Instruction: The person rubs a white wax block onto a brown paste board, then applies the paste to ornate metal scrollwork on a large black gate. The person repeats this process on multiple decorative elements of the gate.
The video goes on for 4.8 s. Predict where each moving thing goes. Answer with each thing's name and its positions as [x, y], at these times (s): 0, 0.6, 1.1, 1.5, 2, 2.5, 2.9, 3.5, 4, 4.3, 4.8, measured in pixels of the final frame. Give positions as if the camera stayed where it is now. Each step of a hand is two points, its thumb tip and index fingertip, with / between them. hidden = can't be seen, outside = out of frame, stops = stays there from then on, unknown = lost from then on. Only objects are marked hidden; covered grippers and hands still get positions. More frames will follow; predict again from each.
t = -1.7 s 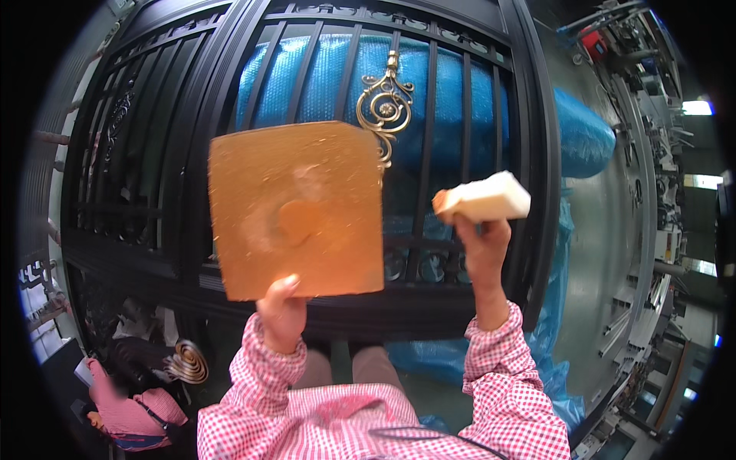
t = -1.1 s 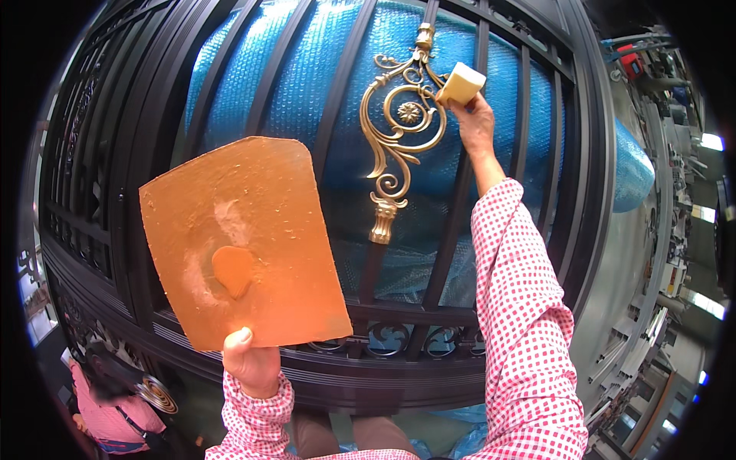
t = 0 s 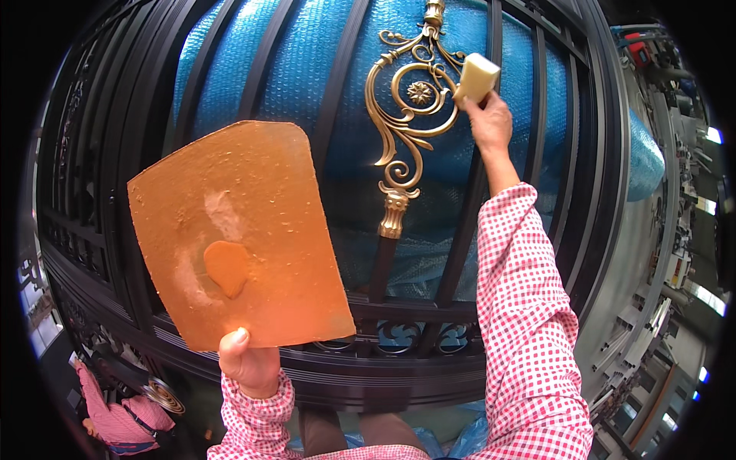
orange-brown square paste board: [239, 237] [241, 237] [239, 239] [239, 242] [238, 242] [231, 249] [226, 254] [219, 266] [217, 268] [217, 270] [210, 278]
white sponge-like applicator block: [476, 79] [487, 91] [477, 82] [422, 86] [414, 112] [392, 139] [398, 134] [372, 128] [407, 157] [390, 163] [417, 169]
right hand: [464, 100]/[473, 97] [466, 108]/[471, 98] [452, 104]/[467, 95] [436, 97]/[446, 86] [422, 129]/[430, 116] [413, 144]/[423, 134] [411, 151]/[418, 140] [391, 135]/[403, 124] [411, 177]/[419, 165] [407, 178]/[414, 165] [417, 191]/[428, 180]

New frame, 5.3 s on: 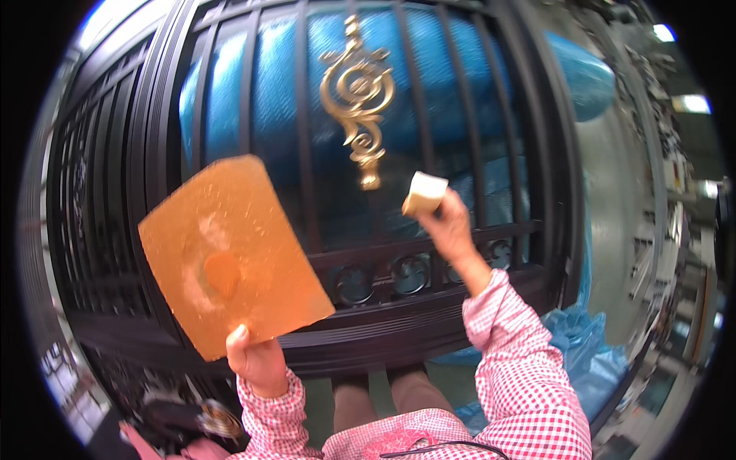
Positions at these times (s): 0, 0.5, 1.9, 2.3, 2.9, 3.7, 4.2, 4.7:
orange-brown square paste board: [232, 260] [363, 309] [626, 395] [642, 371] [661, 320] [681, 244] [681, 206] [679, 159]
white sponge-like applicator block: [424, 194] [500, 375] [575, 442] [594, 421] [638, 362] [662, 293] [676, 242] [679, 199]
left hand: [238, 334]/[232, 292] [330, 372]/[346, 362] [612, 410]/[616, 403] [632, 384]/[635, 377] [655, 330]/[656, 325] [680, 255]/[679, 246] [681, 215]/[679, 208] [680, 167]/[677, 160]
right hand: [421, 212]/[428, 199] [487, 391]/[485, 383] [572, 443]/[573, 439] [591, 422]/[591, 419] [636, 363]/[635, 359] [662, 294]/[659, 291] [676, 244]/[674, 241] [679, 199]/[677, 197]

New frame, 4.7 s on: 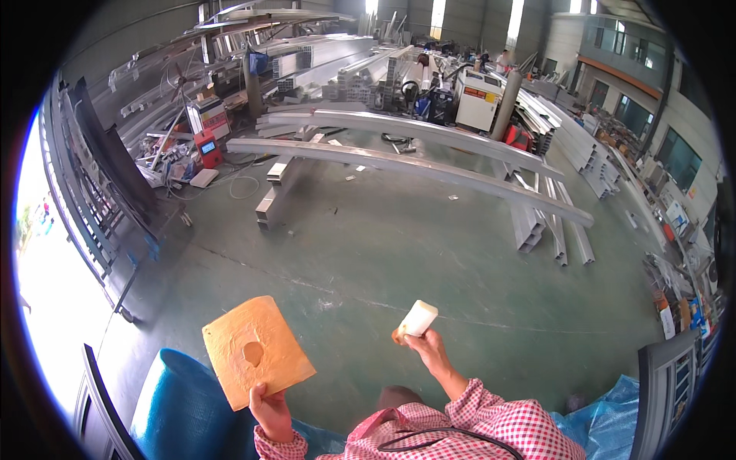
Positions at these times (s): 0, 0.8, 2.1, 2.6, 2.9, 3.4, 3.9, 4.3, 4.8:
orange-brown square paste board: [256, 351] [164, 286] [92, 317] [63, 333] [53, 338] hidden hidden hidden hidden
white sponge-like applicator block: [416, 321] [233, 218] [101, 254] [69, 282] [57, 293] [51, 303] hidden hidden hidden
left hand: [260, 386]/[255, 368] [170, 300]/[169, 299] [99, 314]/[98, 321] [66, 329]/[66, 337] [56, 334]/[56, 341] unknown
right hand: [407, 337]/[405, 329] [231, 228]/[227, 226] [103, 259]/[104, 262] [70, 286]/[72, 288] [59, 298]/[60, 300] [52, 306]/[53, 307] unknown

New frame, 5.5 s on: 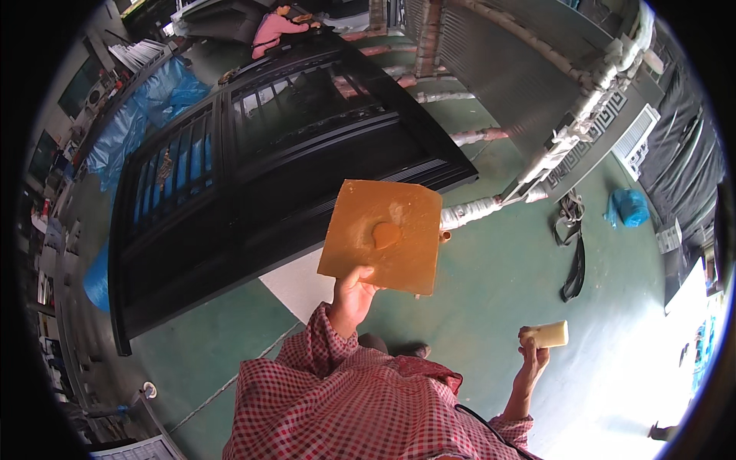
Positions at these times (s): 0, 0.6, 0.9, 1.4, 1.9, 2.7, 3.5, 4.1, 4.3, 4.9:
orange-brown square paste board: [383, 236] [442, 170] [445, 155] [475, 152] [479, 149] [481, 143] [484, 134] [472, 118] [457, 116] [451, 97]
white sponge-like applicator block: [545, 336] [564, 212] [557, 174] [552, 138] [546, 127] [551, 117] [554, 109] [556, 108] [556, 113] [553, 118]
left hand: [367, 266]/[370, 248] [440, 200]/[431, 182] [451, 185]/[437, 168] [491, 176]/[470, 164] [500, 171]/[476, 161] [503, 163]/[478, 153] [507, 153]/[481, 145] [504, 145]/[475, 138] [478, 131]/[450, 124] [470, 114]/[447, 106]
right hand: [533, 336]/[530, 331] [556, 218]/[551, 217] [551, 181]/[546, 181] [550, 145]/[544, 145] [545, 134]/[539, 134] [550, 123]/[544, 122] [553, 118]/[547, 114] [554, 116]/[550, 114] [555, 119]/[551, 119] [552, 125]/[549, 123]

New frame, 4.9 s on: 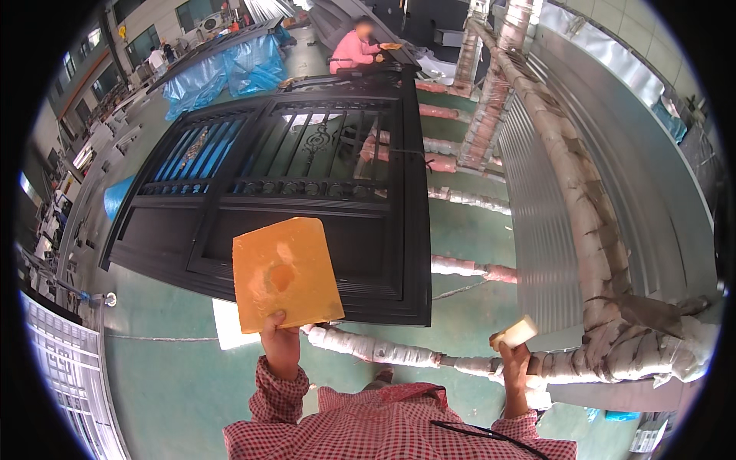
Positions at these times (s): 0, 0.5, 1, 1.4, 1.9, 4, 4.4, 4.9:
orange-brown square paste board: [285, 276] [289, 291] [291, 295] [313, 292] [397, 393] [664, 352] [668, 275] [651, 204]
white sponge-like applicator block: [515, 333] [513, 334] [512, 335] [497, 348] [482, 451] [674, 370] [680, 322] [667, 212]
left hand: [279, 314]/[274, 286] [282, 329]/[277, 302] [285, 332]/[280, 305] [298, 333]/[295, 301] [362, 424]/[377, 392] [660, 366]/[661, 355] [667, 287]/[667, 281] [655, 214]/[650, 207]
right hand: [503, 344]/[502, 337] [500, 346]/[500, 339] [501, 347]/[498, 339] [481, 361]/[483, 352] outside/[472, 451] [672, 374]/[669, 373] [678, 322]/[676, 323] [666, 215]/[664, 215]

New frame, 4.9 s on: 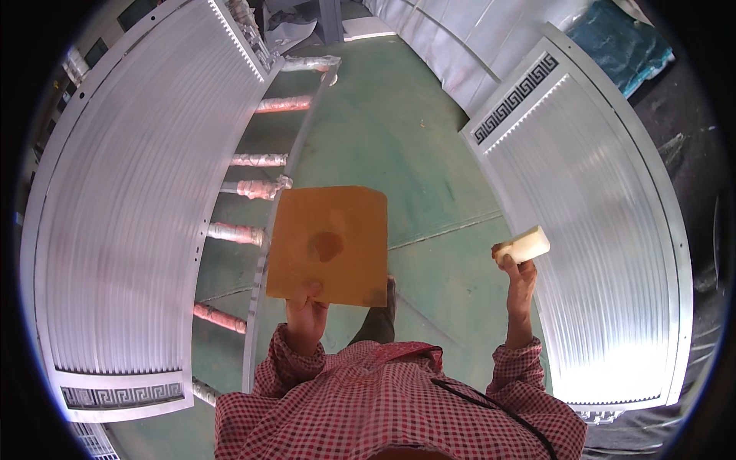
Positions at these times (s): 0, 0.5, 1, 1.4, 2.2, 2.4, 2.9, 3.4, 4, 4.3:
orange-brown square paste board: [329, 245] [350, 61] [347, 17] outside outside outside outside [224, 6] [195, 25] [192, 34]
white sponge-like applicator block: [523, 247] [509, 112] [437, 26] [420, 9] outside outside outside [227, 6] [211, 16] [210, 23]
left hand: [315, 283]/[311, 257] [345, 71]/[336, 68] [349, 19]/[339, 21] outside outside outside outside [233, 1]/[228, 5] [202, 18]/[196, 26] [199, 26]/[194, 34]
right hand: [508, 261]/[504, 257] [501, 114]/[499, 117] [433, 27]/[433, 30] [416, 11]/[416, 13] outside outside outside [229, 6]/[228, 8] [212, 16]/[212, 18] [212, 23]/[211, 26]

